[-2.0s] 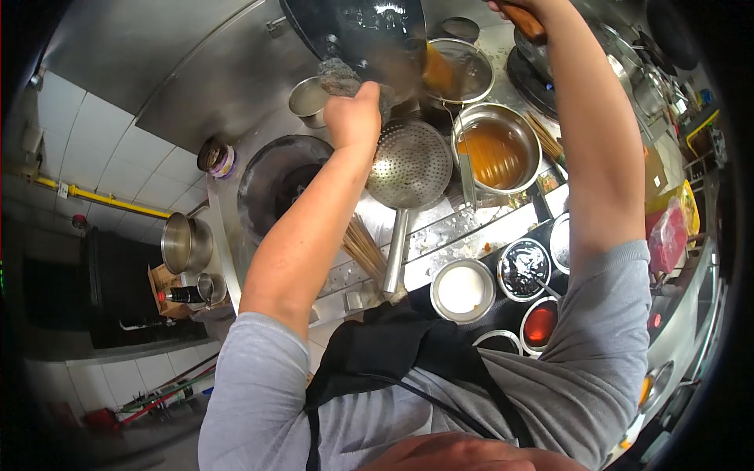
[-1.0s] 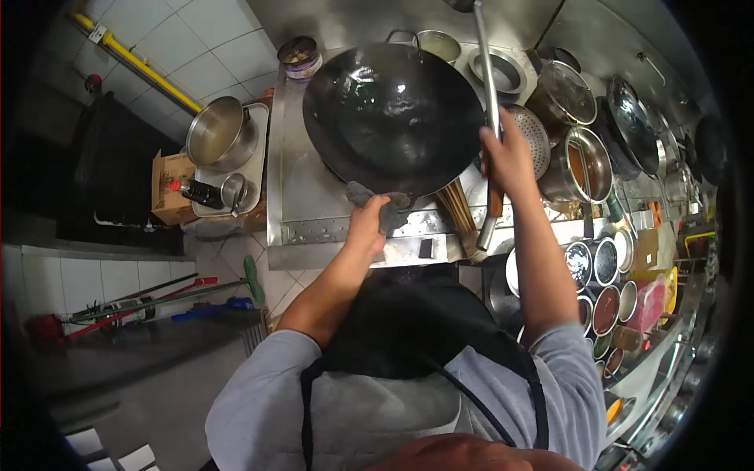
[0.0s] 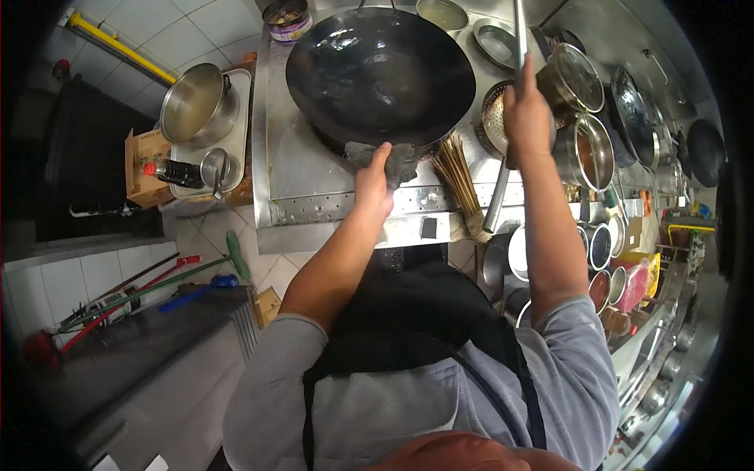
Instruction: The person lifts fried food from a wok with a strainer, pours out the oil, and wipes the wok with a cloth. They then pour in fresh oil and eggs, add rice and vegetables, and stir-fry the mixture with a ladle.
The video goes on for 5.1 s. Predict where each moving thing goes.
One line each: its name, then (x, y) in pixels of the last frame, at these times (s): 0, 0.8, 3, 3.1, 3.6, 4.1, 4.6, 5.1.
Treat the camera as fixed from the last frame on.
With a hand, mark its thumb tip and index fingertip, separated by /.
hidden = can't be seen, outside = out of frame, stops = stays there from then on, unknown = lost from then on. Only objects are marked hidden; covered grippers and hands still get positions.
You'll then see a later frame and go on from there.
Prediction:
steel ladle with wooden handle: (521, 35) (595, 163) (520, 68) (520, 61) (546, 87) (492, 119) (309, 202) (304, 184)
gray cloth: (389, 160) (356, 216) (329, 267) (346, 253) (398, 170) (365, 209) (288, 286) (304, 248)
left hand: (386, 145)/(394, 148) (358, 205)/(365, 206) (326, 268)/(324, 261) (333, 250)/(339, 246) (384, 147)/(395, 152) (353, 196)/(364, 194) (281, 282)/(286, 274) (306, 246)/(302, 245)
right hand: (511, 87)/(528, 55) (574, 218)/(581, 198) (512, 68)/(515, 70) (528, 62)/(528, 65) (577, 118)/(574, 124) (511, 232)/(521, 195) (365, 261)/(350, 232) (457, 233)/(450, 231)

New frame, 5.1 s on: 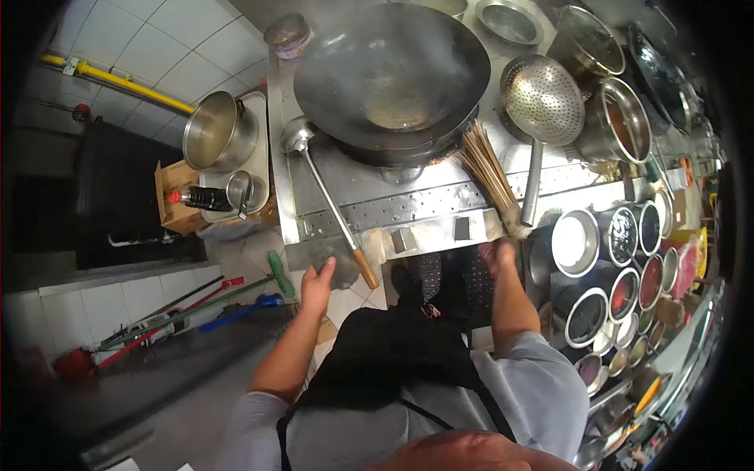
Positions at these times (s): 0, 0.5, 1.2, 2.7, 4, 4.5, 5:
gray cloth: (330, 261) (337, 285) (373, 248) (409, 166) (410, 167) (415, 167) (409, 168)
bamboo wok brush: (492, 177) (492, 177) (495, 177) (365, 68) (358, 82) (389, 97) (397, 101)
left hand: (330, 259)/(328, 258) (338, 286)/(334, 281) (361, 238)/(368, 233) (396, 146)/(412, 151) (397, 144)/(410, 150) (393, 145)/(410, 148) (406, 156)/(415, 155)
right hand: (497, 231)/(489, 231) (492, 230)/(500, 223) (495, 220)/(514, 186) (391, 86)/(391, 76) (394, 94)/(396, 84) (429, 104)/(426, 91) (431, 113)/(423, 96)

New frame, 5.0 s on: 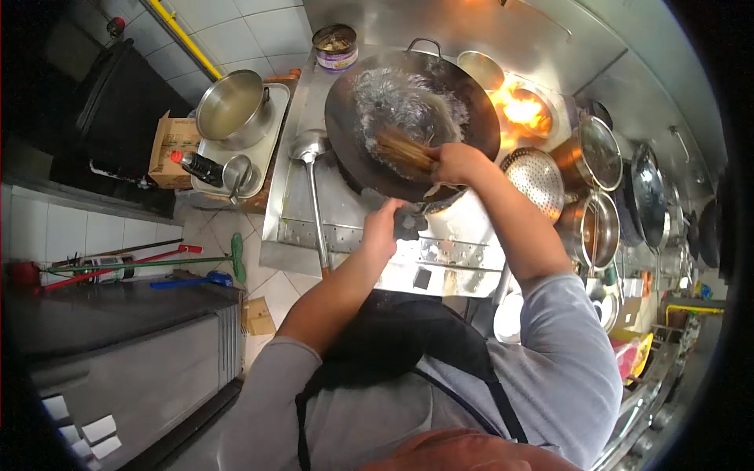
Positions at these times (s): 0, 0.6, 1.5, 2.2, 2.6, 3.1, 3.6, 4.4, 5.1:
black wok: (412, 125) (418, 160) (443, 145) (408, 125) (411, 128) (408, 126) (410, 129) (410, 127) (416, 123)
gray cloth: (398, 215) (376, 251) (367, 200) (401, 220) (401, 223) (396, 217) (394, 220) (386, 216) (301, 267)
bamboo wok brush: (410, 154) (479, 121) (503, 146) (432, 75) (488, 51) (482, 55) (498, 62) (363, 145) (467, 250)
left hand: (400, 205)/(407, 207) (386, 239)/(391, 243) (392, 218)/(385, 206) (401, 202)/(408, 209) (394, 201)/(398, 207) (375, 190)/(398, 191) (383, 195)/(397, 202) (383, 190)/(392, 199) (303, 280)/(308, 270)
right hand: (436, 179)/(433, 161) (495, 158)/(496, 133) (504, 193)/(521, 167) (438, 107)/(458, 86) (474, 93)/(492, 65) (473, 96)/(491, 68) (491, 100)/(507, 70) (395, 181)/(385, 155) (446, 290)/(477, 271)

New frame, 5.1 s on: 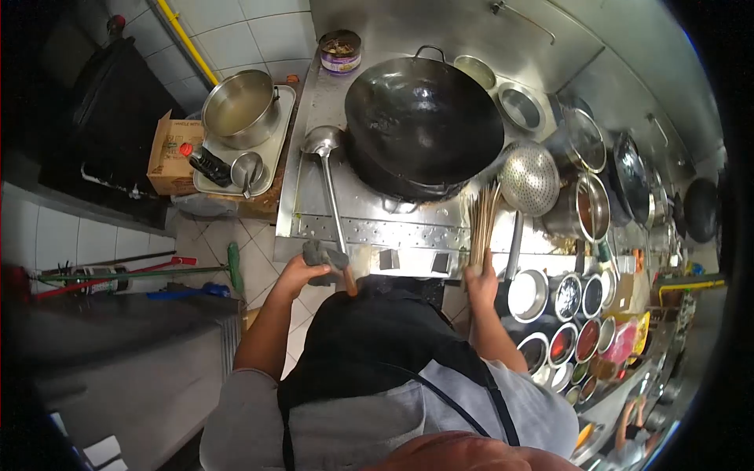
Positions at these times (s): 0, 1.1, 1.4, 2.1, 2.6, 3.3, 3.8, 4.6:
steel ladle with wooden handle: (332, 203) (506, 208) (621, 269) (623, 271) (637, 272) (514, 173) (452, 166) (463, 155)
left hand: (329, 268)/(332, 259) (316, 272)/(311, 258) (319, 270)/(313, 257) (325, 282)/(316, 271) (317, 282)/(306, 272) (285, 272)/(273, 264) (263, 313)/(257, 310) (436, 205)/(433, 203)
right hand: (466, 268)/(491, 248) (474, 279)/(484, 263) (603, 300)/(608, 291) (614, 287)/(613, 293) (631, 290)/(629, 292) (520, 227)/(525, 201) (462, 193)/(463, 195) (480, 194)/(485, 168)

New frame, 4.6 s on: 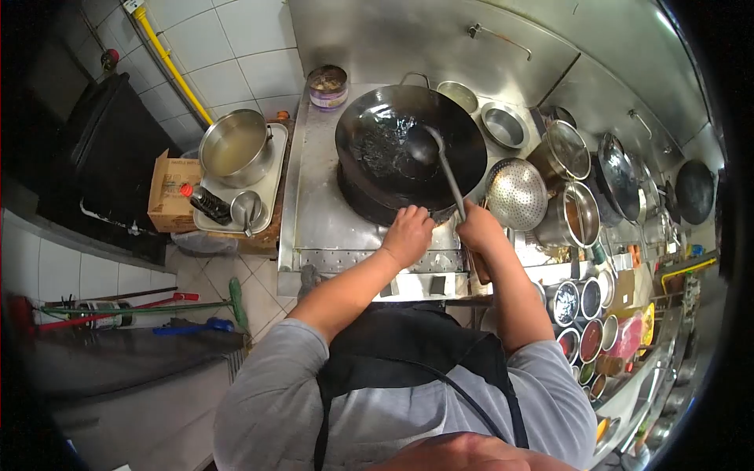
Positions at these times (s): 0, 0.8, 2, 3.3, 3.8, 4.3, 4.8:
steel ladle with wooden handle: (450, 183) (431, 187) (461, 216) (474, 190) (481, 172) (514, 295) outside
left hand: (428, 232)/(425, 231) (338, 321)/(339, 319) (328, 321)/(330, 318) (292, 374)/(317, 349) (349, 380)/(364, 367) (444, 423)/(445, 409) outside
right hand: (468, 218)/(472, 192) (449, 208)/(449, 211) (478, 257)/(470, 239) (473, 233)/(485, 206) (468, 240)/(488, 212) (483, 342)/(479, 322) outside

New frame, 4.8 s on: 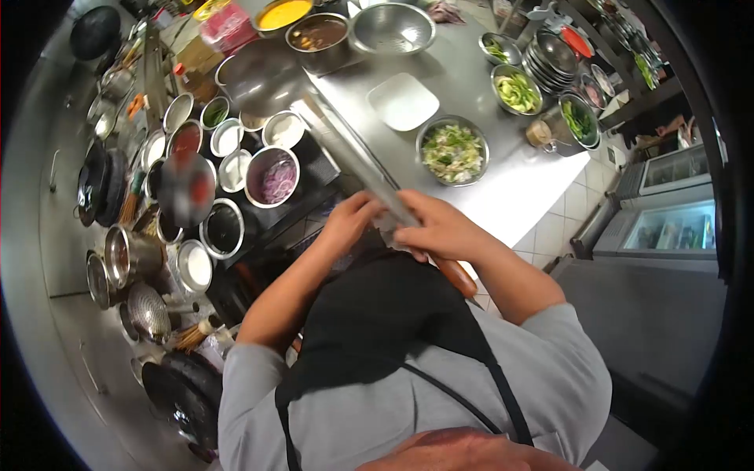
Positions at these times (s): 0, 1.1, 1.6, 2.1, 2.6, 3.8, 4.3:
steel ladle with wooden handle: (353, 159) (293, 16) outside (266, 8) (220, 154) (176, 385) (172, 389)
steel bowl of chopped vegetables: (452, 152) (244, 76) (244, 48) (245, 45) (202, 183) (275, 439) (261, 437)
left hand: (377, 204)/(382, 205) (230, 104)/(238, 105) (234, 70)/(241, 75) (239, 68)/(247, 72) (209, 206)/(222, 207) (298, 442)/(298, 439) (283, 439)/(281, 435)
right hand: (400, 236)/(390, 215) (308, 31)/(313, 34) outside/(300, 5) (303, 4)/(299, 17) (295, 141)/(281, 145) (182, 370)/(171, 370) (169, 374)/(172, 374)

